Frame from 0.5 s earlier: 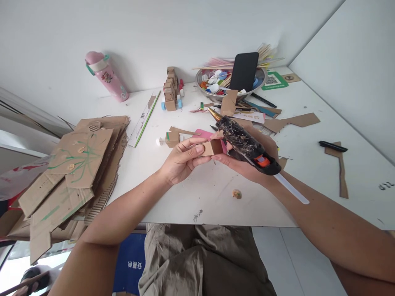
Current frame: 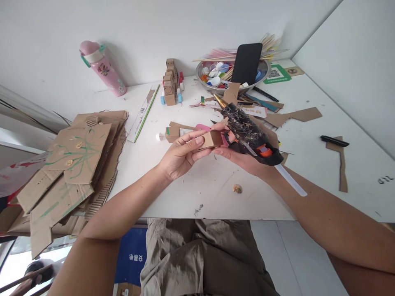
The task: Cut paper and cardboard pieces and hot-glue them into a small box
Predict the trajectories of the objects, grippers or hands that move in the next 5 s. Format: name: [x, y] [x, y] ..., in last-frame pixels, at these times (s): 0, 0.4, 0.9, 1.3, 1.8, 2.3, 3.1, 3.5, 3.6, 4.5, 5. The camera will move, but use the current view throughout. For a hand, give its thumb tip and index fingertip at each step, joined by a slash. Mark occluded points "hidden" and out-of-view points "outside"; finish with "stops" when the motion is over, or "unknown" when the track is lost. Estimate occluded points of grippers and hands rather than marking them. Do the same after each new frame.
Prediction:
black hot glue gun: [250, 131] [251, 126] [253, 123] [251, 122] [254, 125] [244, 134] [237, 136] [251, 122] [255, 122] [249, 131] [249, 131]
small cardboard box: [210, 140] [208, 136] [206, 136] [205, 135] [203, 136] [203, 136] [203, 137] [199, 134] [196, 130] [194, 127] [194, 128]
left hand: [207, 138]/[205, 133] [206, 139]/[205, 130] [212, 146]/[205, 129] [205, 138]/[204, 125] [203, 136]/[205, 129] [211, 142]/[202, 129] [215, 146]/[201, 128] [203, 131]/[199, 127] [199, 123]/[195, 128] [191, 118]/[191, 126] [192, 121]/[193, 122]

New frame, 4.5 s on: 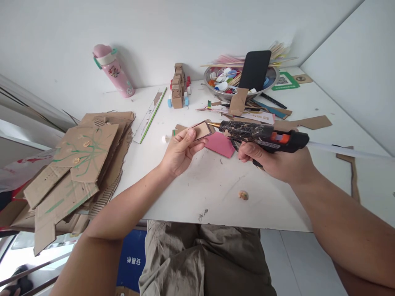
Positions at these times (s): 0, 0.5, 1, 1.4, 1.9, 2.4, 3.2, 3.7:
black hot glue gun: [262, 136] [261, 137] [260, 139] [260, 140] [264, 139] [260, 140] [257, 142] [311, 103]
small cardboard box: [201, 131] [201, 131] [196, 128] [196, 128] [197, 128] [218, 144] [217, 148] [203, 134]
left hand: [199, 121]/[199, 129] [200, 124]/[200, 125] [193, 121]/[195, 126] [192, 122]/[193, 125] [194, 120]/[195, 123] [216, 138]/[213, 142] [219, 143]/[215, 145] [209, 131]/[203, 128]
right hand: [237, 139]/[247, 160] [228, 143]/[247, 159] [223, 146]/[249, 159] [222, 147]/[248, 161] [239, 152]/[249, 164] [217, 149]/[239, 151] [215, 155]/[230, 151] [279, 112]/[314, 115]

